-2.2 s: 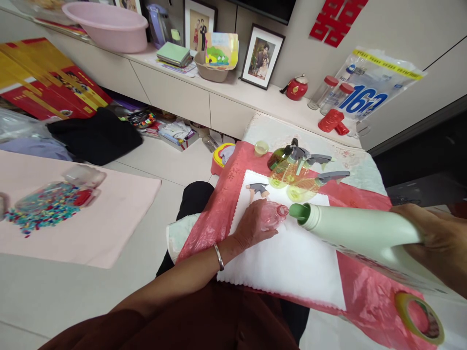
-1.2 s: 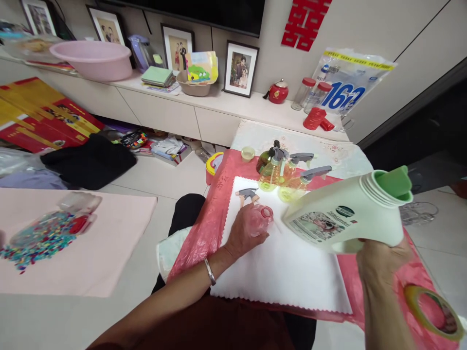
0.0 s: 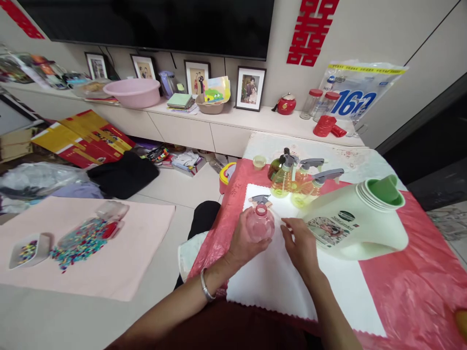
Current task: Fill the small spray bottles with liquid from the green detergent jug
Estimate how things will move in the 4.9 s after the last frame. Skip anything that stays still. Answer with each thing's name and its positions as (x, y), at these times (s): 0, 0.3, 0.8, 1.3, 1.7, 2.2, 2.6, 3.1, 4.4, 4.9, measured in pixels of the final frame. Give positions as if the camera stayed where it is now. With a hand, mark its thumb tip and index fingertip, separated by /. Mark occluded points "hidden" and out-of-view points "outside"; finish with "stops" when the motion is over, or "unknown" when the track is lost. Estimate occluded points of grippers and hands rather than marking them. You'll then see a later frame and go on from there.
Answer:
pink spray bottle: (260, 224) (240, 218) (251, 216) (271, 221) (271, 221) (270, 222) (269, 223) (268, 221) (272, 229) (271, 230)
grey spray head with pink trigger: (260, 199) (261, 200) (329, 182) (386, 196) (312, 197) (289, 207) (285, 208) (285, 211) (278, 208) (277, 208)
left hand: (267, 239)/(250, 208) (251, 231)/(232, 204) (260, 232)/(245, 204) (279, 238)/(264, 206) (279, 239)/(264, 206) (278, 239)/(264, 206) (278, 239)/(264, 206) (275, 240)/(264, 207) (274, 214)/(279, 206) (276, 216)/(279, 209)
right hand: (286, 224)/(282, 220) (263, 205)/(268, 203) (318, 191)/(313, 196) (343, 193)/(352, 189) (296, 201)/(298, 196) (284, 211)/(278, 204) (280, 214)/(275, 207) (281, 215)/(275, 208) (277, 215)/(276, 205) (275, 215)/(276, 215)

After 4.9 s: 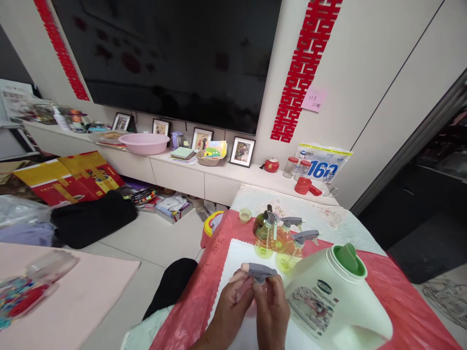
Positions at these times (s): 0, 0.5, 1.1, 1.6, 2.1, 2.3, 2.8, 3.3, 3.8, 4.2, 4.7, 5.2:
left hand: (257, 284)/(261, 274) (256, 287)/(259, 271) (254, 286)/(257, 268) (253, 287)/(257, 269) (249, 287)/(255, 269) (250, 287)/(257, 269) (249, 286)/(255, 270) (250, 286)/(256, 270) (253, 285)/(258, 268) (261, 295)/(258, 268) (270, 281)/(260, 271) (262, 285)/(263, 265)
right hand: (257, 282)/(259, 282) (257, 284)/(255, 271) (254, 280)/(258, 268) (257, 282)/(256, 263) (253, 279)/(255, 272) (257, 281)/(255, 267) (254, 280)/(254, 272) (254, 281)/(257, 276) (262, 283)/(259, 274) (256, 280)/(261, 275) (254, 279)/(262, 276) (265, 289)/(259, 268)

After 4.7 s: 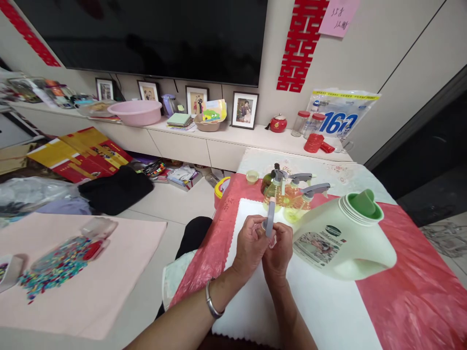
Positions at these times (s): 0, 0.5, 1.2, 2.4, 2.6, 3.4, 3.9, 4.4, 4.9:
left hand: (278, 229)/(268, 222) (270, 233)/(270, 217) (262, 227)/(266, 223) (263, 226)/(267, 224) (263, 225)/(265, 221) (260, 224)/(261, 223) (260, 230)/(261, 224) (258, 229)/(259, 223) (249, 230)/(255, 225)
right hand: (262, 229)/(270, 226) (273, 235)/(267, 220) (267, 232)/(268, 225) (271, 233)/(269, 223) (268, 232)/(269, 224) (262, 233)/(266, 227) (262, 234)/(263, 224) (261, 233)/(267, 227) (253, 244)/(271, 223)

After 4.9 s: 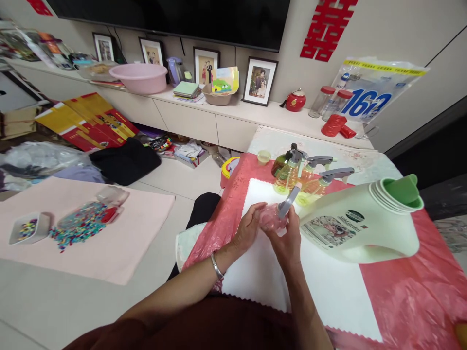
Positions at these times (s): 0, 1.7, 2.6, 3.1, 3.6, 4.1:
pink spray bottle: (271, 219) outside (398, 202) (399, 200) (395, 197) (391, 193)
grey spray head with pink trigger: (287, 202) outside (429, 192) (429, 189) (425, 184) (422, 179)
left hand: (259, 209)/(265, 205) (267, 225)/(272, 217) stops
right hand: (264, 222)/(282, 204) (430, 265)/outside (389, 196)/(404, 197) (383, 195)/(402, 197) unknown

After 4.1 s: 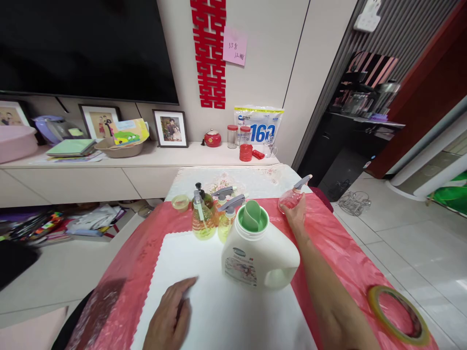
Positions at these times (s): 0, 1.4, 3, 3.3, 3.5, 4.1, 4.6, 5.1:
yellow spray bottle: (204, 224) (204, 224) (203, 220) (197, 222) (192, 234) (190, 282) (191, 289) (191, 296)
grey spray head with green trigger: (198, 198) (198, 198) (198, 198) (196, 195) (193, 205) (189, 256) (198, 259) (189, 274)
left hand: (184, 301)/(193, 281) (191, 298)/(195, 274) (214, 231)/(195, 207) (207, 236)/(189, 208) (202, 251)/(185, 220) (200, 293)/(184, 261) (203, 299)/(184, 264) (205, 307)/(201, 279)
right hand: (286, 197)/(295, 192) (307, 297)/(314, 281) unknown

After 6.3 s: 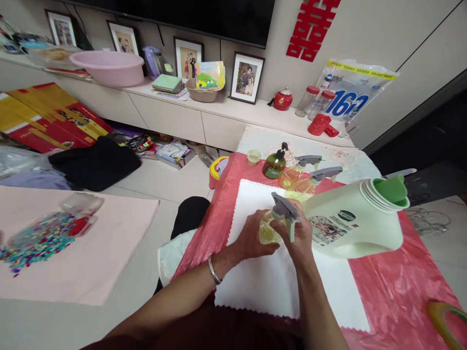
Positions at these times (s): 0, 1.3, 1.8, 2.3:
yellow spray bottle: (269, 229) (263, 217) (262, 213) (268, 218)
grey spray head with green trigger: (286, 208) hidden (280, 254) (273, 254)
left hand: (277, 246)/(277, 217) (272, 230)/(257, 202) (274, 227)/(256, 201) (279, 232)/(262, 203)

